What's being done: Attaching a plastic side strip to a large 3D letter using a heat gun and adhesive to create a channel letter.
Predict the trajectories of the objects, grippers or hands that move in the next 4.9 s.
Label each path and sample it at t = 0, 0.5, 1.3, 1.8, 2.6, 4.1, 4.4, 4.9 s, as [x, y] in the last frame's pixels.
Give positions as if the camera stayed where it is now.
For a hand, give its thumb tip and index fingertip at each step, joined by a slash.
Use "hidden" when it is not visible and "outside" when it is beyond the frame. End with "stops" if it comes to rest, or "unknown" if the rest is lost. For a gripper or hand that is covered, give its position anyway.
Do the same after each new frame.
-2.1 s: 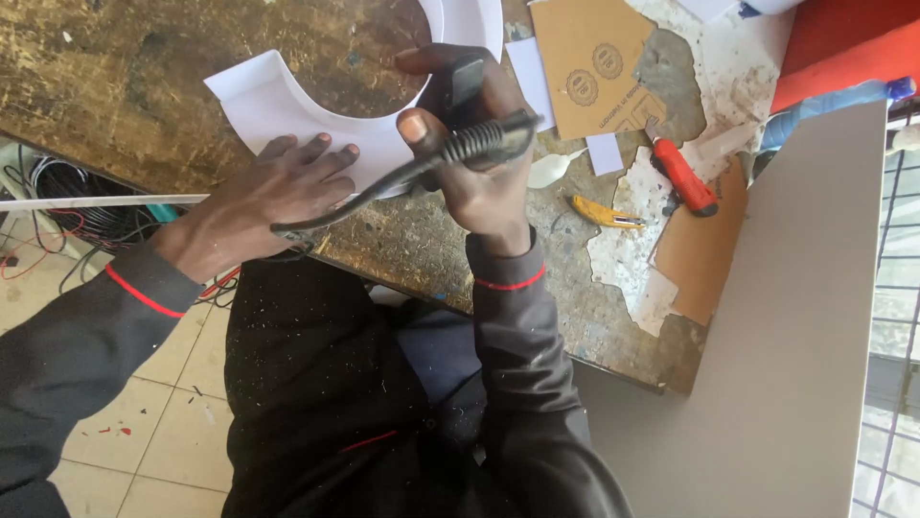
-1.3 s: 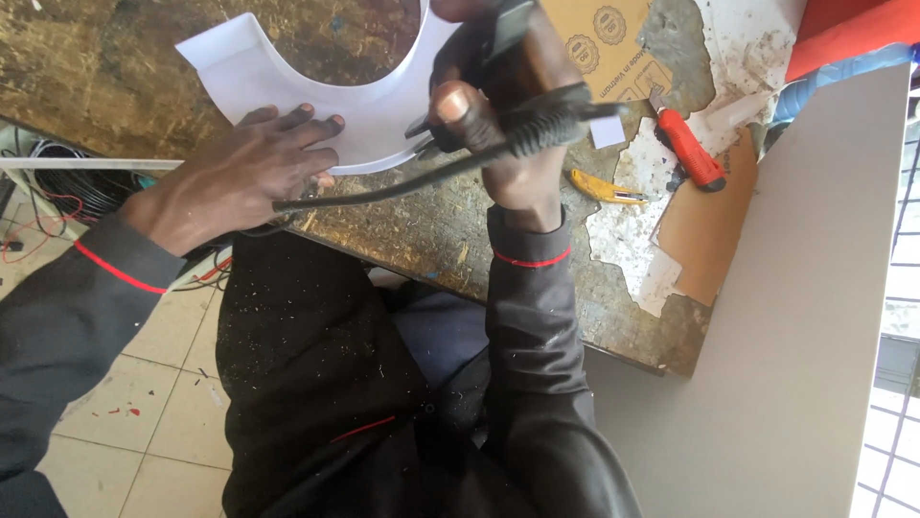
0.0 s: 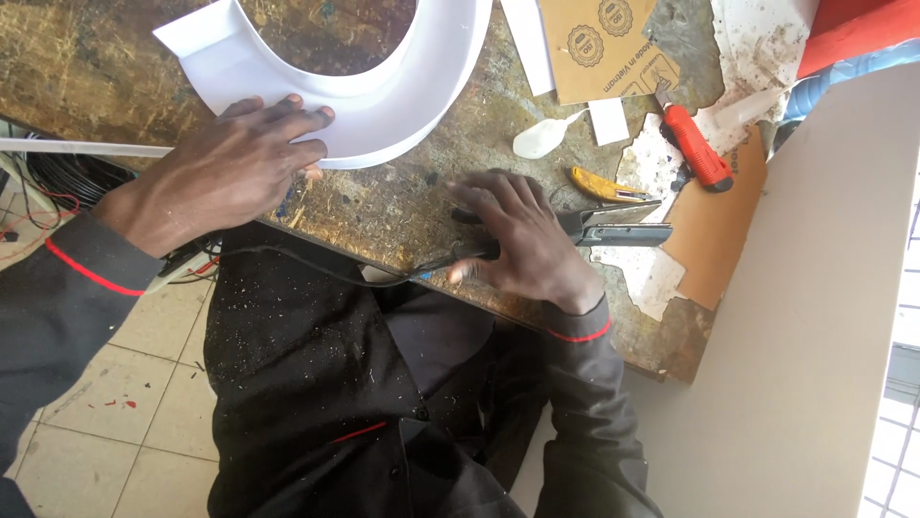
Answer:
long white plastic strip: [132, 150] [131, 153] [141, 155] [143, 158] [144, 159] stops
right hand: [450, 282]/[447, 189] [470, 136]/[458, 117] [460, 144]/[435, 123] [458, 144]/[434, 122] [457, 144]/[436, 121] [460, 149]/[438, 121] [462, 151]/[439, 120] [453, 150]/[438, 118]

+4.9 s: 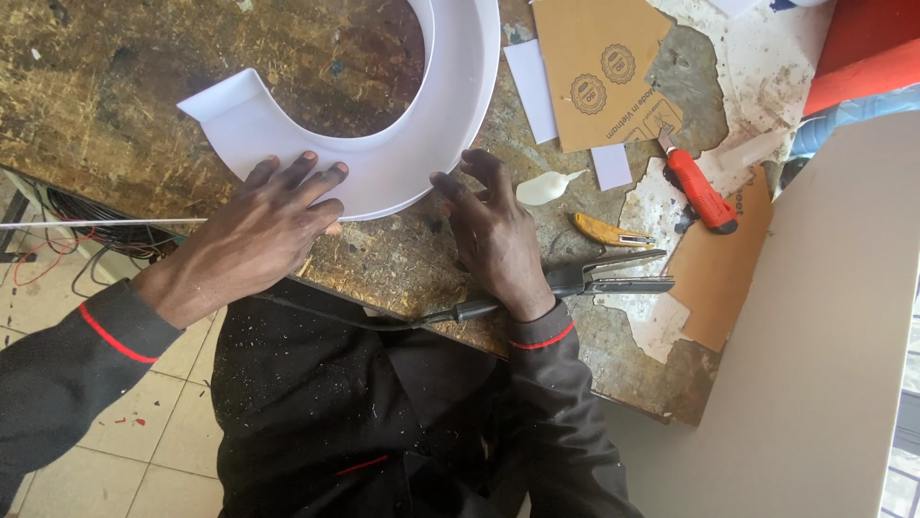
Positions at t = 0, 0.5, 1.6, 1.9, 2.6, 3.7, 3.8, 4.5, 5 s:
long white plastic strip: [161, 222] [171, 221] [167, 222] [168, 224] [170, 224] [306, 220] [75, 219] [136, 181] [138, 176]
left hand: [304, 236]/[331, 213] [315, 229]/[341, 209] [311, 227]/[341, 208] [316, 225]/[342, 211] [325, 227]/[339, 213] [248, 239]/[282, 220] [264, 234]/[305, 201] [263, 211]/[309, 200] [268, 214]/[306, 201]
right hand: [453, 205]/[438, 176] [456, 211]/[464, 155] [369, 75]/[382, 9] [354, 119]/[361, 84] [338, 153]/[357, 105] [343, 154]/[356, 104] [342, 154]/[354, 108] [343, 151]/[356, 108] [345, 152]/[362, 115]

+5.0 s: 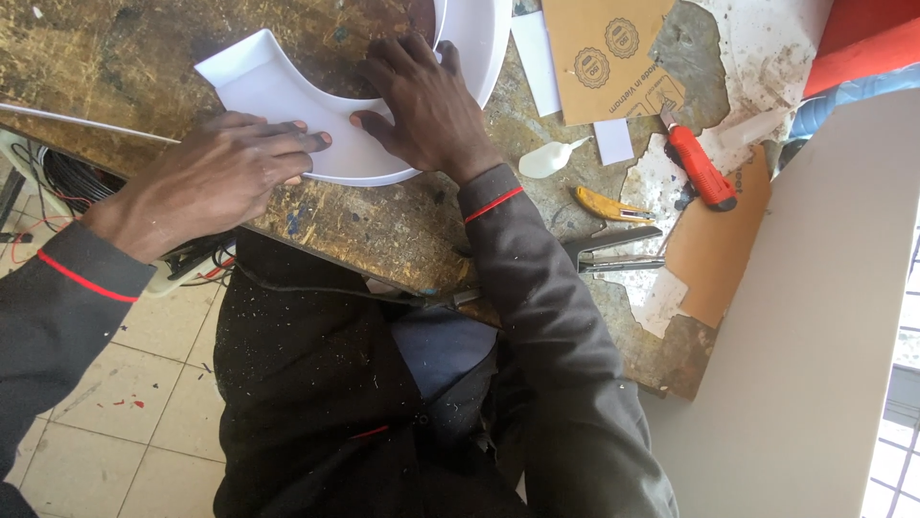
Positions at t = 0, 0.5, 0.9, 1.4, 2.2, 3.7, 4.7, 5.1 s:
small brown spray bottle with long nozzle: hidden hidden hidden hidden hidden [296, 8] [504, 217] [502, 191]
right hand: [351, 116]/[368, 79] [349, 116]/[362, 78] [349, 117]/[366, 82] [339, 121]/[364, 79] [337, 121]/[363, 77] outside/[323, 3] [484, 233]/[497, 211] [472, 203]/[484, 175]

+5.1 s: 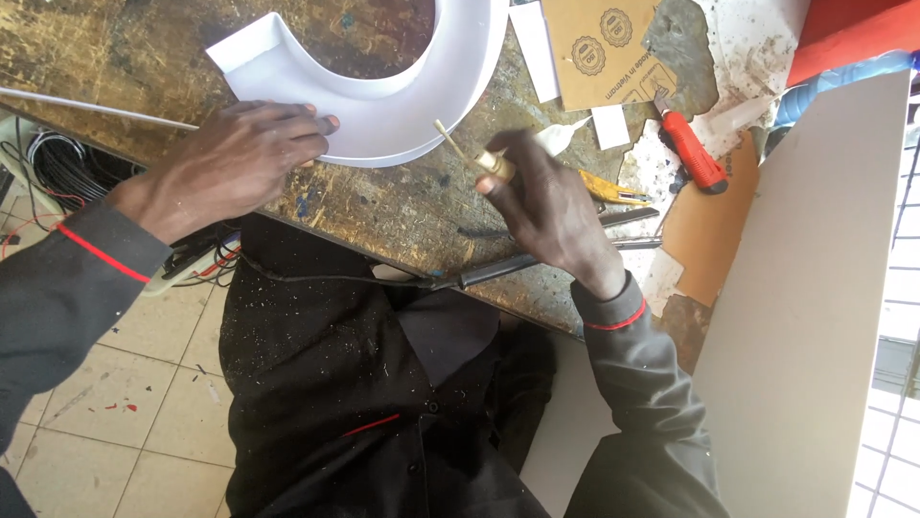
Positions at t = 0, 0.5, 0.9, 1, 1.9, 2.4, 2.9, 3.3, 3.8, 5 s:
long white plastic strip: [161, 121] [158, 118] [155, 119] [155, 117] [151, 121] [160, 127] [160, 131] [162, 129] [163, 127] [166, 143]
small brown spray bottle with long nozzle: [509, 173] [502, 92] [482, 93] [485, 89] [450, 89] [479, 183] [487, 152] stops
right hand: [483, 182]/[493, 157] [467, 71]/[512, 107] [445, 63]/[500, 90] [443, 62]/[510, 85] [399, 62]/[438, 74] [448, 176]/[465, 182] [365, 74]/[382, 70] [358, 91]/[363, 73] [345, 108]/[346, 53] [344, 125]/[335, 79]

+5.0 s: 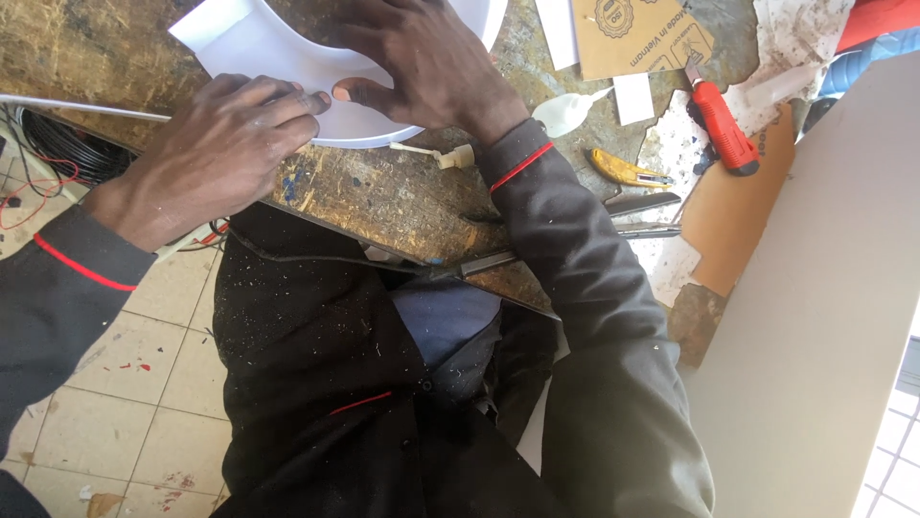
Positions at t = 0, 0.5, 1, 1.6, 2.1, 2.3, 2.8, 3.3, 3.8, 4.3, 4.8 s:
white C-shaped channel letter: [359, 109] [359, 109] [319, 97] [342, 91] [342, 88] [352, 87] [368, 90] [381, 97] [380, 80] [377, 70] [379, 70]
long white plastic strip: [132, 114] [129, 112] [120, 107] [139, 119] [139, 122] [142, 123] [146, 122] [150, 126] [152, 123] [157, 138] [167, 133]
translucent white glue bottle: [563, 114] [563, 114] [563, 114] [563, 114] [563, 114] [563, 114] [563, 114] [572, 84] [554, 64] [584, 6] [438, 44]
left hand: [271, 140]/[303, 132] [265, 144]/[301, 133] [278, 134]/[304, 121] [284, 140]/[317, 128] [296, 131]/[323, 124] [289, 137]/[326, 119] [293, 136]/[320, 124] [286, 138]/[316, 130] [295, 136]/[322, 128] [314, 171]/[329, 142] [321, 164]/[324, 155]
right hand: [328, 95]/[319, 38] [314, 62]/[307, 31] [301, 83]/[301, 18] [321, 91]/[310, 29] [322, 114]/[310, 37] [335, 164]/[299, 79] [420, 159]/[400, 79] [544, 122]/[618, 65] [541, 93]/[582, 36] outside [412, 20]/[426, 16]

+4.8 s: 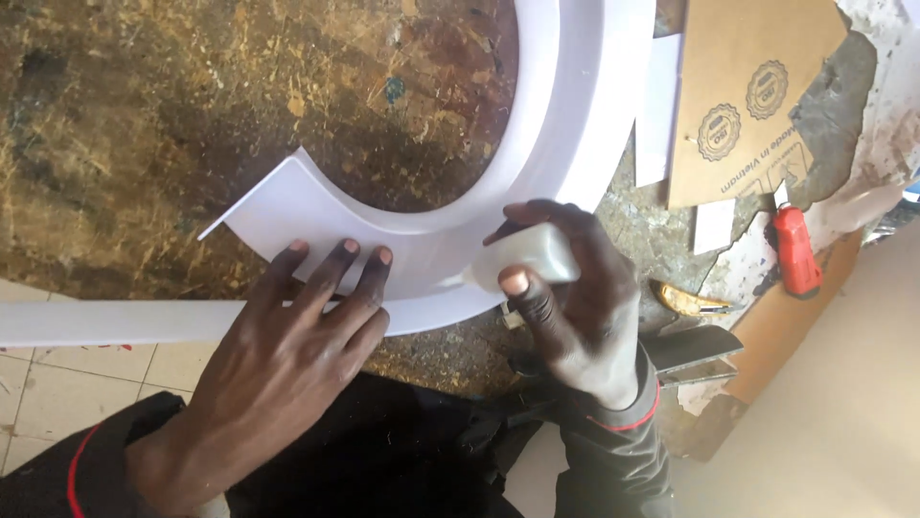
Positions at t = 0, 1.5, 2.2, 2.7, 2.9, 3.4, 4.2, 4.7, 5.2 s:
white C-shaped channel letter: [446, 259] [463, 256] [464, 254] [451, 247] [440, 243] [440, 235] [429, 261] stops
long white plastic strip: [175, 321] [195, 321] [194, 321] [185, 319] [169, 318] [152, 325] [182, 341] [181, 324] [184, 302]
translucent white glue bottle: [529, 258] [516, 250] [558, 237] [748, 259] [740, 301] [629, 258] [623, 262] stops
left hand: [359, 327]/[363, 315] [371, 329]/[365, 323] [369, 327]/[359, 326] [352, 329]/[364, 305] [341, 317]/[363, 294] [314, 298]/[367, 283] [349, 303]/[388, 291] [351, 294]/[384, 285] [353, 289]/[386, 277]
right hand: [515, 275]/[517, 218] [497, 267]/[507, 222] [539, 248]/[554, 207] [740, 265]/[761, 215] [689, 290]/[768, 262] [608, 251]/[650, 233] [428, 228]/[410, 232] [449, 240]/[430, 228] [445, 245]/[442, 244]

